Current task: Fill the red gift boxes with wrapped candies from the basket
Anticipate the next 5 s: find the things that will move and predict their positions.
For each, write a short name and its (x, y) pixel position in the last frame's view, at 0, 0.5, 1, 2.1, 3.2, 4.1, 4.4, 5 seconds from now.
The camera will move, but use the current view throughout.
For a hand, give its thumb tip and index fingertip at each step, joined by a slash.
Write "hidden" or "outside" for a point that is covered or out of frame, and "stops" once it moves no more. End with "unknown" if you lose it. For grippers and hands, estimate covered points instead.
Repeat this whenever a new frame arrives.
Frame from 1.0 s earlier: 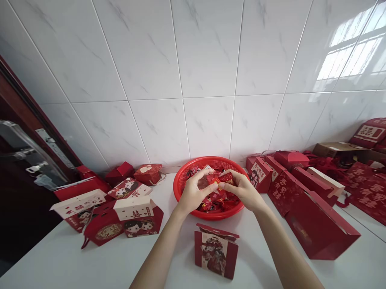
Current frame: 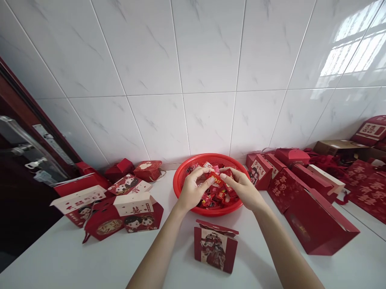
red gift box with bride illustration: (215, 248) (215, 248) (216, 250) (227, 256) stops
handful of red and pink wrapped candies: (218, 177) (219, 178) (234, 176) (249, 172) (248, 172) stops
left hand: (215, 177)/(215, 173) (216, 178)/(215, 172) (206, 234)/(212, 238) unknown
right hand: (219, 174)/(216, 174) (216, 180)/(217, 175) (229, 178)/(230, 172) (244, 173)/(243, 167) (241, 172)/(241, 168) (240, 174)/(240, 169) stops

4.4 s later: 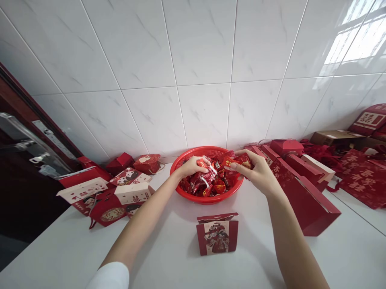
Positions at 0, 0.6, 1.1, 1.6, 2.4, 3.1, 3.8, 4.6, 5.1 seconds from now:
red gift box with bride illustration: (217, 236) (217, 236) (217, 236) (217, 236) (217, 236) (217, 236) (218, 234) (211, 219) (211, 220)
handful of red and pink wrapped candies: (236, 162) (237, 162) (237, 162) (238, 161) (236, 162) (223, 167) (235, 162) (217, 191) (218, 198)
left hand: (208, 172)/(209, 167) (204, 165)/(204, 159) (203, 171)/(207, 163) (220, 179)/(223, 177) (212, 172)/(209, 170) (206, 175)/(213, 177) (209, 244)/(218, 237) (211, 214)/(215, 198) (210, 216)/(213, 192)
right hand: (229, 162)/(230, 158) (228, 162)/(231, 158) (229, 161)/(231, 158) (232, 160)/(234, 158) (228, 161)/(230, 159) (215, 167)/(219, 165) (230, 161)/(232, 157) (216, 197)/(212, 191) (218, 210)/(222, 200)

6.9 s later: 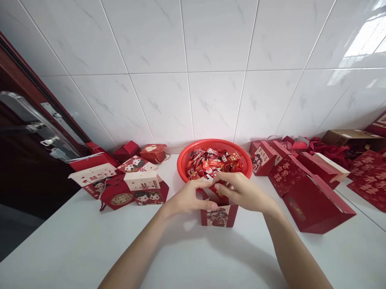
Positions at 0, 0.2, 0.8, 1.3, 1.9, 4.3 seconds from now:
red gift box with bride illustration: (218, 211) (218, 212) (219, 207) (224, 203) (227, 203) hidden
left hand: (219, 208)/(223, 190) (220, 209)/(224, 192) (213, 189)/(218, 182) (213, 171)/(211, 154) (216, 180)/(216, 177) (145, 168)/(147, 172)
right hand: (218, 185)/(221, 193) (219, 198)/(217, 206) (237, 170)/(234, 162) (234, 171)/(230, 174) (231, 168)/(232, 176) (324, 180)/(320, 184)

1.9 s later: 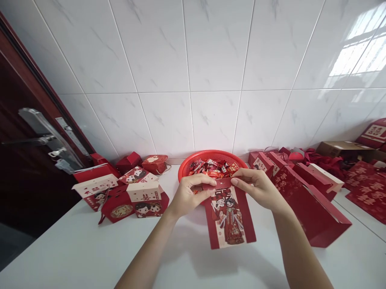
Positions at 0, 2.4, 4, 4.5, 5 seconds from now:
red gift box with bride illustration: (228, 213) hidden (354, 219) stops
cream and red gift box with cartoon couple: (148, 200) (151, 200) (212, 225) (216, 223) (217, 231)
left hand: (217, 190)/(217, 187) (149, 179)/(150, 182) (207, 226)/(214, 208) (210, 234)/(215, 207) (211, 206)/(218, 201)
right hand: (231, 178)/(232, 186) (315, 189)/(313, 193) (223, 221)/(228, 214) (232, 218)/(230, 215) (238, 187)/(235, 186)

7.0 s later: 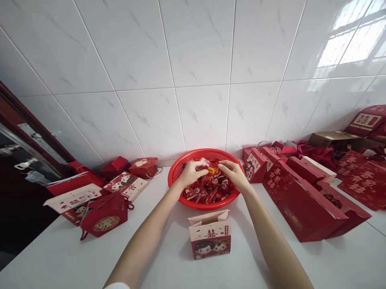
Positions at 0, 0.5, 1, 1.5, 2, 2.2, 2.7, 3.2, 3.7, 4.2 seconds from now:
handful of yellow, red and white wrapped candies: (214, 169) (214, 170) (214, 167) (218, 167) (226, 164) (228, 165) (232, 163) stops
left hand: (208, 171)/(211, 169) (210, 167)/(207, 168) (207, 163)/(203, 167) (213, 172)/(210, 168) (208, 167)/(210, 166) (210, 178)/(215, 178) (213, 189)/(226, 185) (216, 183)/(221, 183) (217, 184)/(217, 183) (218, 187)/(219, 187)
right hand: (218, 165)/(216, 165) (217, 166)/(221, 169) (220, 164)/(223, 165) (216, 170)/(221, 166) (220, 165)/(222, 161) (222, 165)/(226, 160) (226, 162)/(232, 162) stops

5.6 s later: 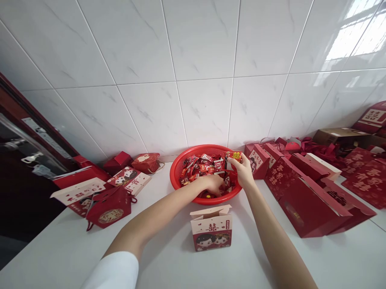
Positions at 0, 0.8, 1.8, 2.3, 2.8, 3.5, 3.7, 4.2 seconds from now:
handful of yellow, red and white wrapped candies: (234, 159) (234, 158) (234, 159) (234, 159) (234, 160) (234, 159) (234, 159) (229, 165)
red wrapped candy: hidden hidden hidden hidden hidden hidden (220, 168) (194, 167)
left hand: (219, 196)/(222, 196) (215, 165)/(212, 169) (210, 191)/(218, 194) (219, 188)/(221, 190) (221, 189)/(227, 182) (219, 190)/(222, 192) (221, 179)/(222, 182) (202, 169)/(206, 169)
right hand: (228, 157)/(232, 156) (229, 156)/(232, 155) (228, 158)/(231, 156) (228, 157)/(232, 156) (228, 158)/(232, 156) (228, 158)/(231, 156) (228, 157)/(232, 155) (223, 165)/(220, 162)

